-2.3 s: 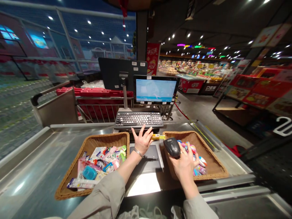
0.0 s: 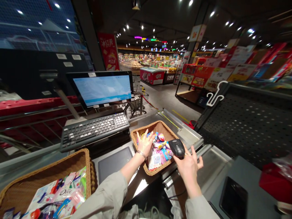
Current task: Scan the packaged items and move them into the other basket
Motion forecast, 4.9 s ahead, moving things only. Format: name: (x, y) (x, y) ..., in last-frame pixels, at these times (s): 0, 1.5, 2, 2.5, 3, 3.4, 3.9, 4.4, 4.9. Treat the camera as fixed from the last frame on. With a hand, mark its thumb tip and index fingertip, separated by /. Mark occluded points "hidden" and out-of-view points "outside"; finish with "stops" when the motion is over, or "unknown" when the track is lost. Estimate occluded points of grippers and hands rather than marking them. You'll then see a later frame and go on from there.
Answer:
black barcode scanner: (177, 148) (116, 154) (116, 155) (117, 156) (115, 158) (113, 159) (108, 163) (105, 167) (104, 167)
green candy pack: (83, 184) (83, 184) (83, 184) (83, 184) (78, 192) (68, 188) (60, 181) (70, 170) (75, 168)
left hand: (153, 142)/(156, 136) (79, 182)/(73, 169) (82, 190)/(87, 175) (83, 192)/(87, 182) (81, 195)/(81, 188) (70, 188)/(72, 183) (63, 183)/(68, 174) (73, 175)/(77, 167) (77, 172)/(81, 164)
right hand: (175, 151)/(178, 148) (116, 160)/(119, 154) (115, 161)/(118, 156) (116, 162)/(120, 156) (114, 164)/(118, 159) (113, 166)/(116, 160) (109, 170)/(111, 163) (108, 174)/(108, 166) (107, 175)/(105, 169)

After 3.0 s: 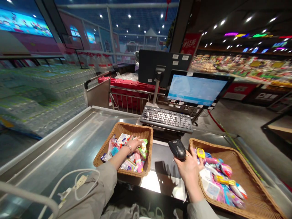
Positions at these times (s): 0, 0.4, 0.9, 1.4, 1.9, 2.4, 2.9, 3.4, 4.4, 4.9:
black barcode scanner: (177, 150) (177, 150) (173, 150) (171, 151) (170, 151) (171, 151) (174, 150) (190, 155) (231, 173) (251, 185)
green candy pack: (143, 151) (142, 144) (146, 137) (154, 135) (156, 136) (158, 135) (161, 135) (174, 137) (207, 150) (216, 157)
left hand: (140, 153)/(141, 149) (139, 144)/(140, 142) (142, 140)/(144, 136) (149, 139)/(151, 136) (152, 139)/(154, 136) (153, 138)/(155, 135) (156, 138)/(159, 135) (168, 139)/(172, 136) (204, 152)/(205, 150) (215, 158)/(216, 158)
right hand: (177, 154)/(178, 152) (176, 155)/(177, 152) (174, 156)/(174, 151) (173, 158)/(172, 152) (172, 158)/(170, 153) (172, 158)/(171, 154) (177, 158)/(176, 152) (190, 161)/(191, 158) (230, 179)/(231, 176) (246, 188)/(246, 189)

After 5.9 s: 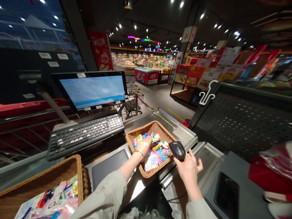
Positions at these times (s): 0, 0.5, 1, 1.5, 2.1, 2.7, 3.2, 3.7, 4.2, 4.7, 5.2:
black barcode scanner: (177, 150) (171, 148) (153, 145) (128, 148) (107, 159) (107, 163) (108, 163) (109, 164) (109, 164) (105, 165) (104, 167)
pink candy tube with yellow cap: hidden hidden hidden hidden outside outside outside (70, 215) (66, 208) (49, 200) (43, 195)
left hand: (150, 144)/(154, 141) (152, 147)/(149, 135) (135, 148)/(129, 136) (109, 161)/(100, 150) (62, 194)/(53, 184) (66, 218)/(69, 200) outside/(76, 209) (70, 217)/(65, 212) (64, 210)/(59, 206) (47, 207)/(47, 197) (44, 201)/(43, 191)
right hand: (176, 154)/(178, 154) (169, 152)/(172, 151) (151, 149)/(155, 148) (127, 155)/(131, 153) (107, 166)/(111, 162) (105, 170)/(111, 165) (108, 171)/(113, 166) (108, 171)/(113, 166) (108, 172)/(113, 166) (106, 173)/(109, 168) (105, 174)/(108, 169)

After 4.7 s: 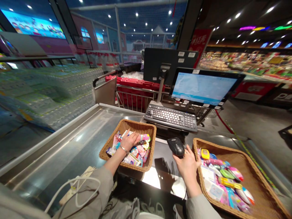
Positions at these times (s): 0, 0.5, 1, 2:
pink candy tube with yellow cap: (144, 137) (147, 133) (158, 133) (170, 135)
left hand: (139, 139)/(140, 135) (142, 136)/(144, 131) (152, 136)/(153, 130) (164, 138)/(165, 132)

